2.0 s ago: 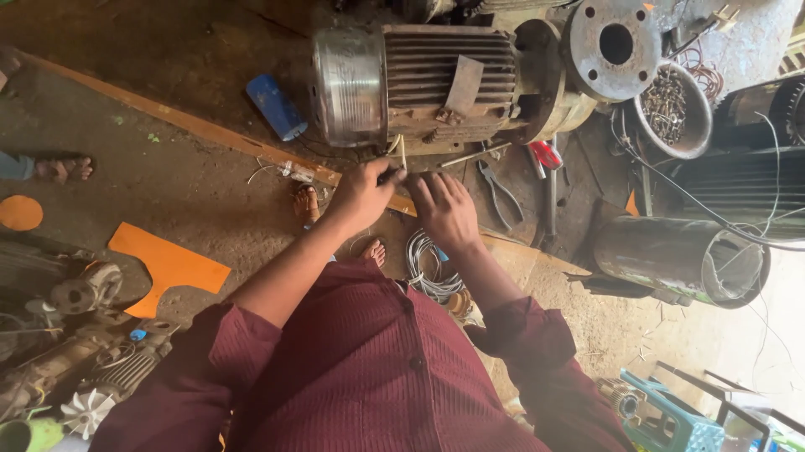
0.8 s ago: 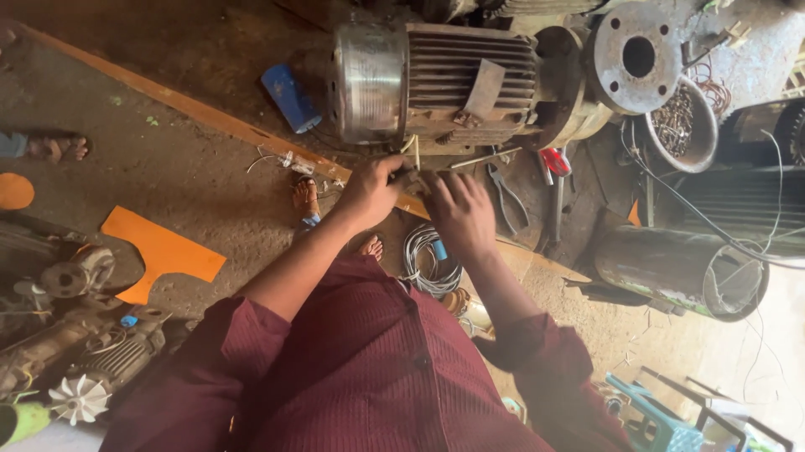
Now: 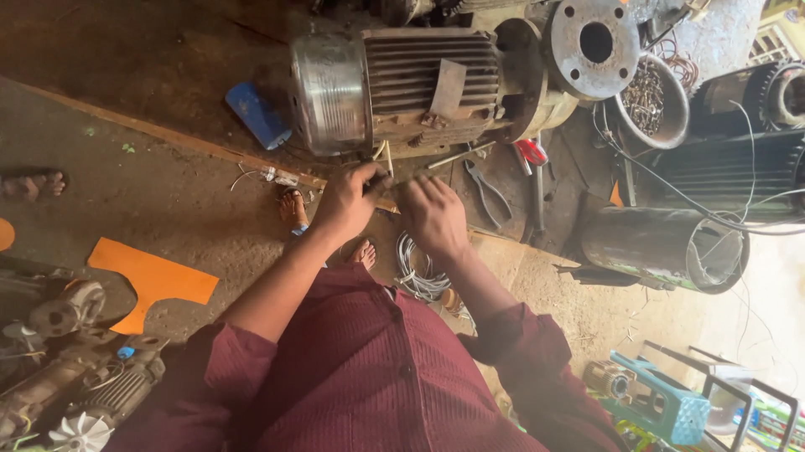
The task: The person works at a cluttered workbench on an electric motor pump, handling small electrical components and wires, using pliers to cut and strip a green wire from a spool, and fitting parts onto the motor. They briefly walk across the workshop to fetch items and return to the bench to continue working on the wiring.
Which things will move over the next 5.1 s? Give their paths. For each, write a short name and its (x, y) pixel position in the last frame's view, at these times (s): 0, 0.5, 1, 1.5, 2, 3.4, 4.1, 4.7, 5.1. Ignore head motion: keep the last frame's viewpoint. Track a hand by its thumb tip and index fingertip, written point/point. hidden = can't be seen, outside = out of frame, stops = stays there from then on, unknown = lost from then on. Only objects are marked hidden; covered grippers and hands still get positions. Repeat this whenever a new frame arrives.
right hand: (400, 194)/(402, 184) (402, 197)/(404, 181) (409, 195)/(408, 181) (395, 193)/(398, 188) (396, 203)/(400, 197) (403, 196)/(396, 203) (395, 213)/(411, 203) (398, 208)/(402, 201) (406, 203)/(406, 209)

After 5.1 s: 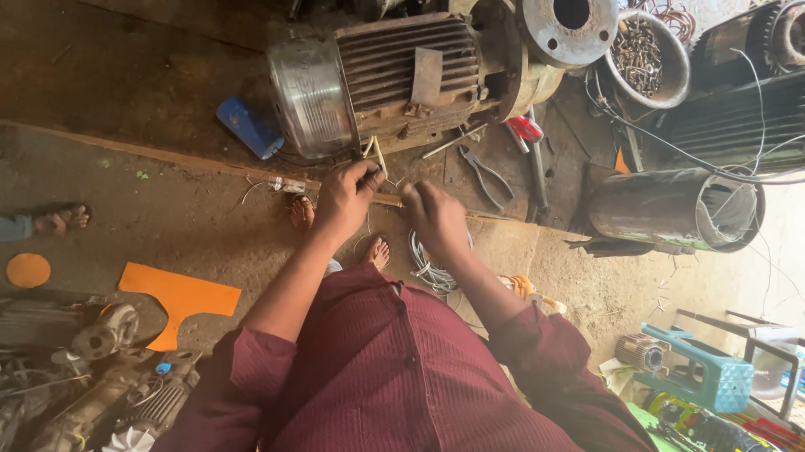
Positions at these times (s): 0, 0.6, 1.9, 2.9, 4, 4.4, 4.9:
dark-handled cutting pliers: (483, 175) (483, 175) (483, 175) (478, 166) (431, 193) (410, 190) (403, 193)
left hand: (382, 174)/(377, 171) (384, 174)/(379, 173) (391, 184)/(382, 174) (275, 69)/(275, 78) (391, 199)/(384, 200) (382, 195)/(376, 196) (379, 195)/(372, 195)
right hand: (406, 191)/(408, 197) (410, 183)/(408, 179) (419, 192)/(415, 189) (475, 195)/(482, 183) (435, 208)/(431, 201) (420, 205)/(415, 192) (398, 208)/(405, 201)

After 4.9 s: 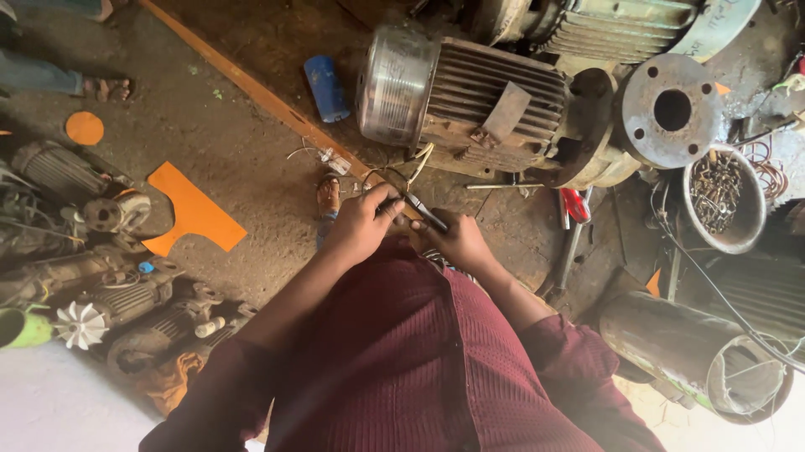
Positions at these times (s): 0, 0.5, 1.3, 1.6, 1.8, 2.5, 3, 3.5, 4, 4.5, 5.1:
dark-handled cutting pliers: (428, 213) (496, 252) (513, 225) stops
red-handled pliers: hidden hidden outside outside outside (395, 66) (458, 297) (441, 241) (434, 247) (437, 251) (440, 240)
left hand: (404, 204)/(398, 202) (300, 129)/(297, 127) outside outside outside outside (415, 197)/(418, 173) (426, 181)/(423, 172) (432, 177)/(429, 180) (434, 179)/(432, 185) (433, 180)/(427, 187)
right hand: (416, 225)/(426, 222) (489, 260)/(490, 243) (469, 278)/(488, 271) (454, 311)/(468, 304) (470, 296)/(489, 290) (408, 192)/(469, 141) (433, 305)/(449, 290) (435, 265)/(453, 261) (416, 278)/(429, 241) (435, 260)/(445, 251) (435, 267)/(452, 255)

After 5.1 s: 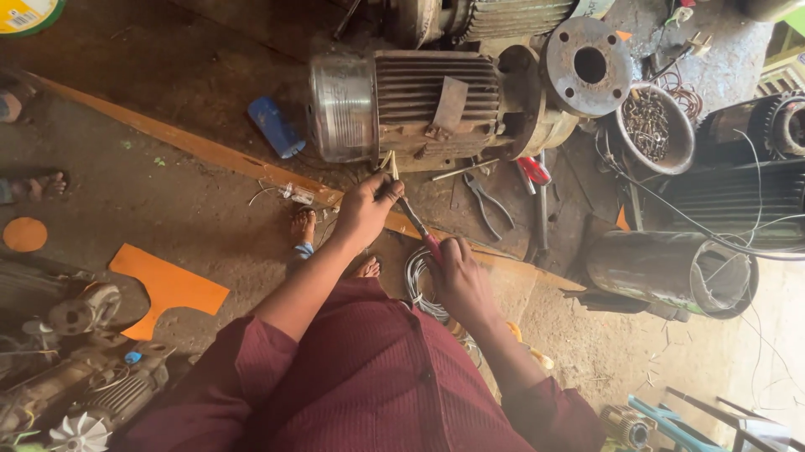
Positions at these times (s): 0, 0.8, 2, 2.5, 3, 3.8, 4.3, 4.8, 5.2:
red-handled pliers: (426, 236) (537, 226) (524, 234) stops
black electrical tape roll: outside outside outside outside outside (373, 167) (420, 229) (429, 266) (430, 270)
motor pump with shiny end cap: (453, 105) (453, 105) (431, 94) (442, 96) (426, 102) stops
bunch of cream-sleeved lead wires: (391, 164) (359, 152) stops
left hand: (403, 184)/(400, 192) (326, 137)/(314, 118) (342, 30)/(340, 9) (333, 28)/(334, 4) outside (340, 141)/(351, 133) (414, 235)/(444, 219) (431, 272)/(443, 249) (431, 284)/(430, 251)
right hand: (428, 262)/(440, 248) (519, 243)/(540, 234) (533, 177)/(535, 163) (545, 171)/(550, 164) (545, 189)/(552, 187) (404, 187)/(411, 167) (443, 243)/(442, 223) (442, 305)/(448, 288) (434, 309)/(436, 284)

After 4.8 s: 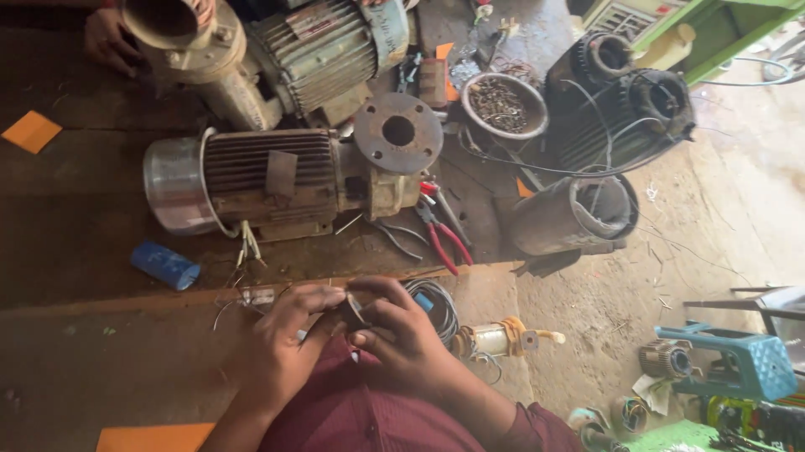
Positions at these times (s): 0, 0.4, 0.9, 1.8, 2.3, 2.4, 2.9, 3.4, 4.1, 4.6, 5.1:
black electrical tape roll: (353, 310) (334, 320) (275, 323) (262, 381) (238, 378) (236, 370) (225, 373) (239, 375) (239, 362) (238, 356) (238, 355)
left hand: (337, 318)/(334, 293) (326, 331)/(308, 304) (274, 345)/(262, 318) (229, 386)/(233, 369) (218, 380)/(220, 349) (216, 362)/(204, 344) (191, 379)/(206, 364) (208, 373)/(219, 353) (233, 377)/(227, 352) (235, 359)/(231, 334) (240, 359)/(233, 340)
right hand: (354, 342)/(358, 324) (344, 351)/(342, 326) (296, 353)/(305, 333) (321, 346)/(300, 358) (299, 342)/(276, 355) (303, 337)/(282, 346) (268, 345)/(247, 359) (271, 346)/(260, 354) (271, 338)/(261, 349) (256, 339)/(254, 347) (255, 339)/(256, 347)

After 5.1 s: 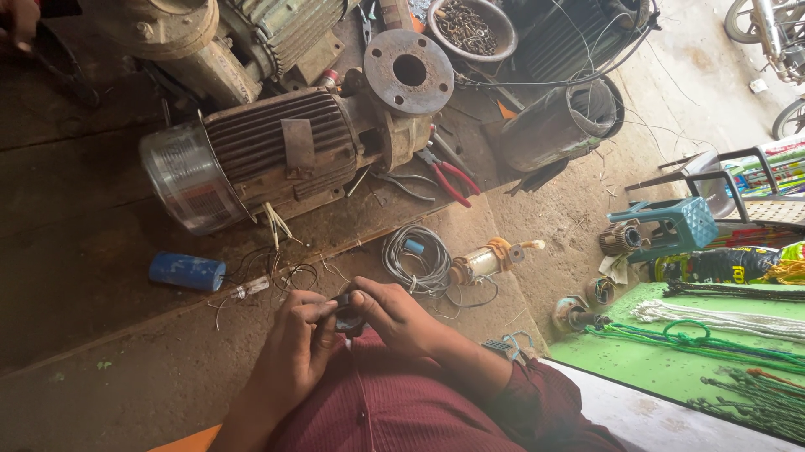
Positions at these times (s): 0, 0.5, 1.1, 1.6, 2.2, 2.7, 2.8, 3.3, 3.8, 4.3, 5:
black electrical tape roll: (347, 314) (348, 319) (348, 321) (343, 329) (349, 319) (345, 328) (349, 323) (350, 318) (356, 312) (399, 235) (361, 210)
left hand: (338, 321)/(330, 305) (337, 332)/(330, 312) (319, 333)/(329, 309) (319, 339)/(317, 303) (322, 339)/(331, 316) (325, 337)/(316, 310) (330, 334)/(330, 309) (316, 331)/(324, 300) (328, 317)/(326, 302) (234, 272)/(230, 268) (222, 264)/(215, 264)
right hand: (353, 297)/(344, 307) (354, 299)/(347, 314) (354, 299)/(351, 313) (347, 308)/(340, 321) (358, 295)/(348, 309) (355, 306)/(345, 320) (360, 300)/(351, 314) (361, 298)/(348, 308) (376, 284)/(348, 298) (403, 252)/(401, 241) (343, 258)/(334, 248)

